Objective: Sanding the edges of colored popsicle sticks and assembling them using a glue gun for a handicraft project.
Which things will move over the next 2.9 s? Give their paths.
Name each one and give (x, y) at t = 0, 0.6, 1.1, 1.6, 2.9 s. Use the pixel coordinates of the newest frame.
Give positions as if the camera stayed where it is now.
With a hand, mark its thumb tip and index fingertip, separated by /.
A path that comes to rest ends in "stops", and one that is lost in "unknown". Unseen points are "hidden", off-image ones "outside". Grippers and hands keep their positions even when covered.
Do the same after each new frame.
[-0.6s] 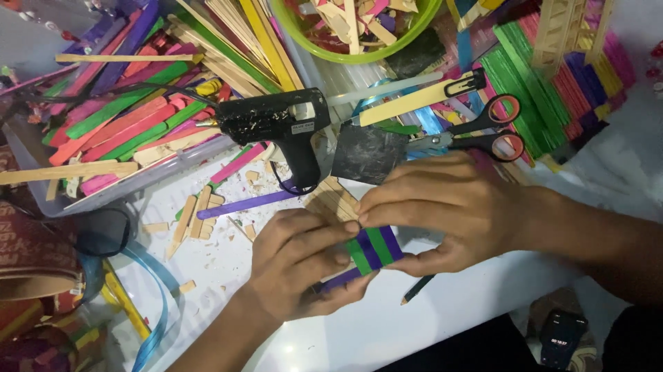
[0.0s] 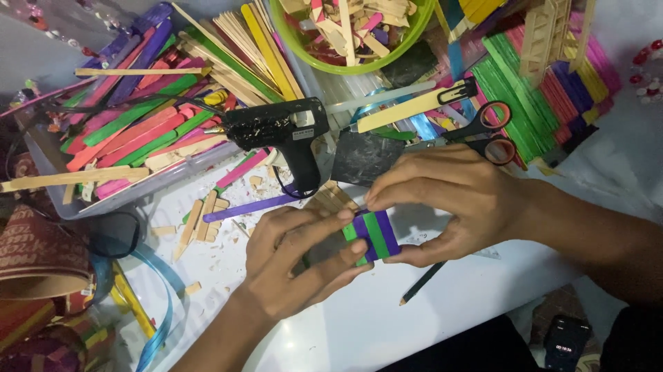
purple and green striped popsicle stick box: (371, 238) (381, 301) (386, 365) outside (329, 214)
purple popsicle stick: (251, 207) (251, 207) (232, 218) hidden (409, 199)
left hand: (370, 260)/(362, 239) (393, 334)/(353, 300) outside outside (316, 237)/(328, 179)
right hand: (383, 260)/(374, 205) (456, 331)/(376, 215) (286, 224)/(256, 212) (266, 280)/(266, 285) (359, 224)/(359, 187)

